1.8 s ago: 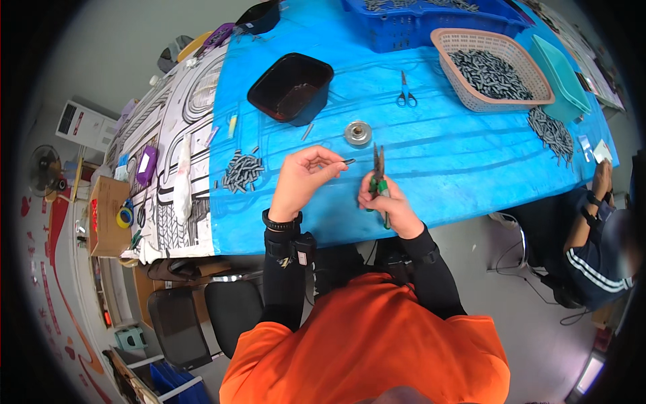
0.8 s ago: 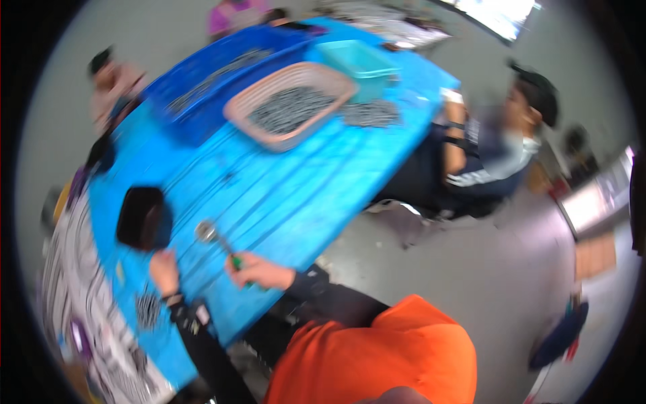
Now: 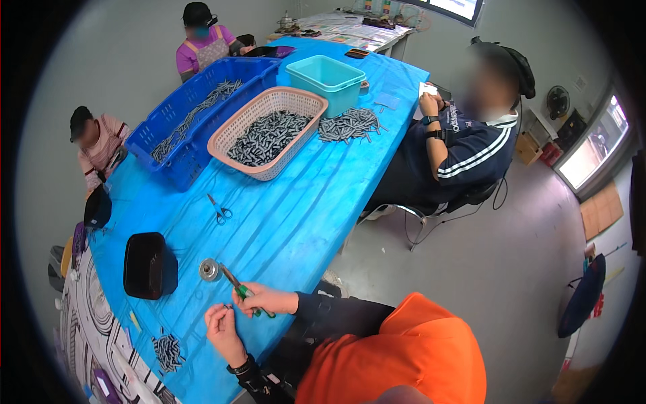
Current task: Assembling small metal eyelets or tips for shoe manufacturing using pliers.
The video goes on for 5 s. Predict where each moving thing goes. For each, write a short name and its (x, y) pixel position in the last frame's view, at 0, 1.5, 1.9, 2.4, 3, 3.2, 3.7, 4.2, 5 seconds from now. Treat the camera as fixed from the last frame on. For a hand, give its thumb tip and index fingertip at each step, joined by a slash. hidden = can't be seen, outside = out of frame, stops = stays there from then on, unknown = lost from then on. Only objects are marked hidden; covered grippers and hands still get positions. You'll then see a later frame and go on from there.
short gray cord piece: (227, 307) (244, 305) (249, 306) (243, 308) (236, 311) (236, 313) (238, 316) (224, 298) (205, 269)
left hand: (227, 313)/(225, 311) (246, 310)/(245, 309) (247, 309)/(249, 309) (242, 311)/(246, 312) (239, 316)/(236, 316) (237, 317)/(235, 317) (238, 319)/(237, 321) (223, 304)/(225, 305) (203, 271)/(201, 276)

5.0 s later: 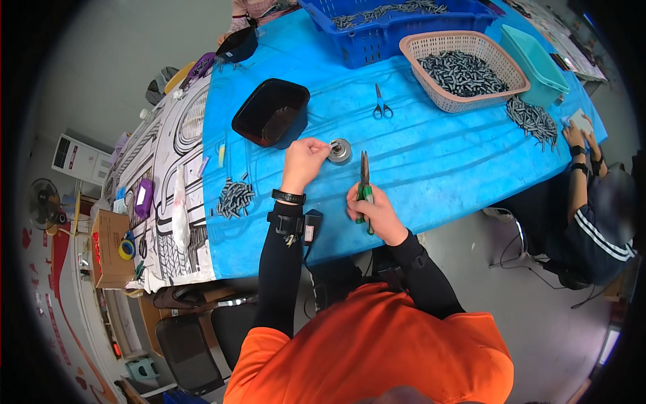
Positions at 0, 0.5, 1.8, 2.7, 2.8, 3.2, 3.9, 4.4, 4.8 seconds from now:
green-handled pliers: (364, 190) (365, 190) (341, 223) (424, 178) (417, 176) (625, 156) stops
short gray cord piece: (332, 146) (331, 147) (331, 183) (316, 208) (310, 212) (295, 212) hidden hidden hidden
left hand: (329, 147)/(323, 149) (325, 153)/(322, 156) (325, 187)/(326, 187) (313, 216)/(313, 213) (308, 219)/(309, 215) (291, 218)/(292, 216) (350, 294)/(311, 284) (339, 247)/(320, 255) (313, 216)/(304, 230)
right hand: (353, 203)/(352, 198) (354, 205)/(351, 199) (349, 232)/(347, 223) (419, 186)/(429, 172) (416, 180)/(428, 168) (469, 168)/(428, 139) (444, 230)/(466, 230) (378, 275)/(402, 267) (351, 232)/(371, 230)

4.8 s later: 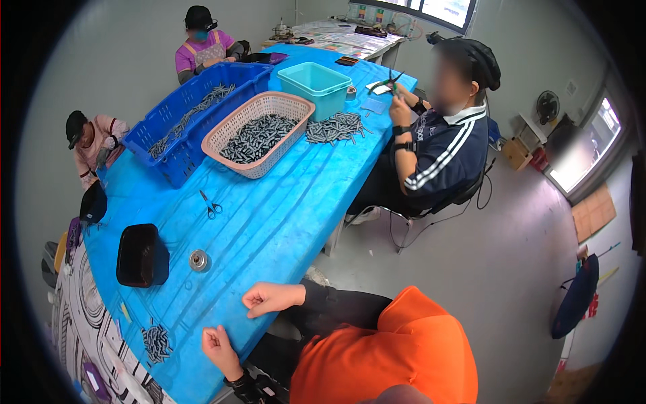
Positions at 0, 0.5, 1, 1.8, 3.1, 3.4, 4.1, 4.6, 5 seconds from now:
pile of short gray cord pieces: (156, 342) (156, 342) (156, 342) (156, 342) (157, 331) (158, 335) (123, 364) (184, 143) hidden
left hand: (218, 326)/(220, 340) (217, 333)/(221, 342) (217, 334)/(221, 345) (218, 330)/(221, 344) (164, 324)/(154, 319) (160, 324)/(157, 329) (115, 342)/(125, 345) (195, 120)/(197, 136) (231, 94)/(218, 111)
right hand: (250, 317)/(264, 306) (239, 298)/(255, 292) (240, 303)/(255, 294) (242, 303)/(257, 292) (258, 293)/(271, 286) (257, 294)/(270, 287) (267, 273)/(281, 268) (276, 230)/(289, 233) (265, 235)/(280, 238)

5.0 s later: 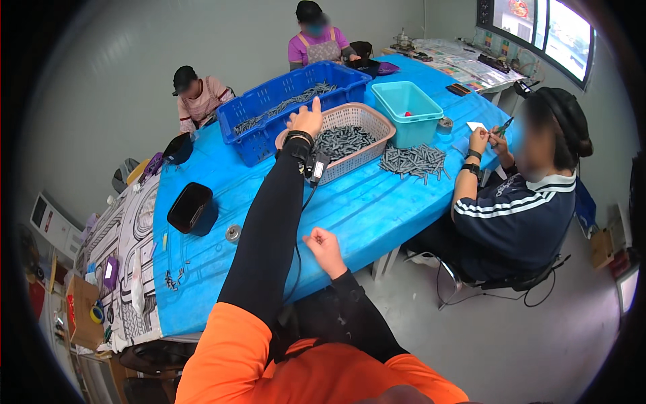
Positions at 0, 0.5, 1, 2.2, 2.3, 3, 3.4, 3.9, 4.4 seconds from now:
small bunch of gray cord pieces: (174, 279) (174, 279) (182, 271) (197, 223) (228, 193) hidden hidden hidden hidden
left hand: (312, 97)/(302, 109) (307, 292)/(306, 274) (188, 264)/(173, 262) (211, 205)/(206, 220) (244, 177)/(236, 190) (333, 266)/(333, 256) (227, 295)/(224, 301) (213, 317)/(209, 324) (219, 323)/(216, 329)
right hand: (301, 237)/(313, 245) (322, 234)/(330, 241) (327, 234)/(338, 241) (313, 240)/(324, 248) (312, 240)/(323, 248) (314, 228)/(318, 239) (325, 229)/(336, 238) (342, 253)/(351, 261) (329, 264)/(335, 264)

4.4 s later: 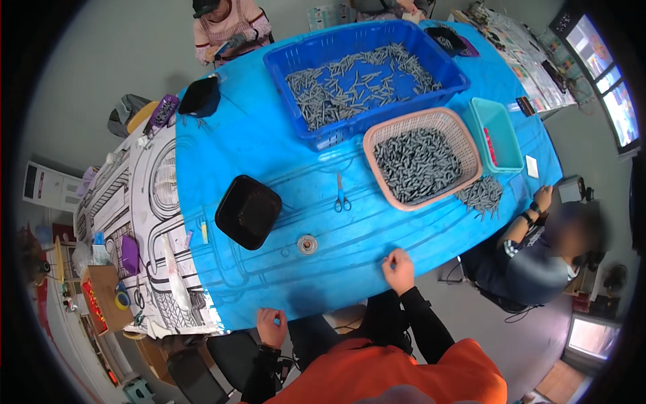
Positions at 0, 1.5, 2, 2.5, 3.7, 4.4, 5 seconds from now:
large blue plastic crate: (363, 81) (373, 73) (367, 78) (369, 78) (365, 59) (364, 44) (369, 47)
left hand: (280, 310)/(278, 317) (296, 133)/(265, 143) (332, 110)/(299, 110) (304, 124)/(283, 131) (291, 133)/(289, 148) (281, 128)/(275, 136) (284, 118)/(276, 131)
right hand: (385, 260)/(391, 262) (448, 104)/(456, 108) (454, 87)/(457, 91) (454, 77)/(460, 75) (464, 87)/(469, 84) (464, 77)/(466, 71) (466, 75)/(463, 68)

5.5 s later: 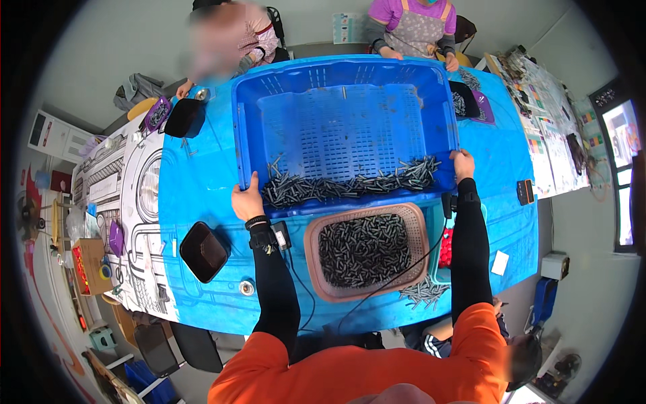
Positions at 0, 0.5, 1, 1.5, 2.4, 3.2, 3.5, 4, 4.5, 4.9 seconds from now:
handful of long gray cord pieces: (298, 189) (298, 189) (294, 189) (297, 182) (289, 158) (288, 260) (296, 268) (303, 275) (308, 272) (302, 273)
left hand: (256, 171)/(242, 186) (262, 172)/(241, 182) (321, 183)/(290, 173) (295, 192)/(290, 188) (279, 162)/(269, 158) (293, 259)/(284, 250) (297, 274)/(289, 269) (302, 278)/(294, 273) (313, 279)/(286, 268) (301, 304)/(289, 287)
right hand: (451, 153)/(451, 154) (446, 153)/(451, 155) (420, 258)/(421, 246) (393, 294)/(395, 284) (385, 307)/(384, 299) (390, 305)/(388, 301) (381, 312)/(377, 307) (372, 337)/(373, 329) (382, 327)/(384, 321) (346, 343)/(344, 334)

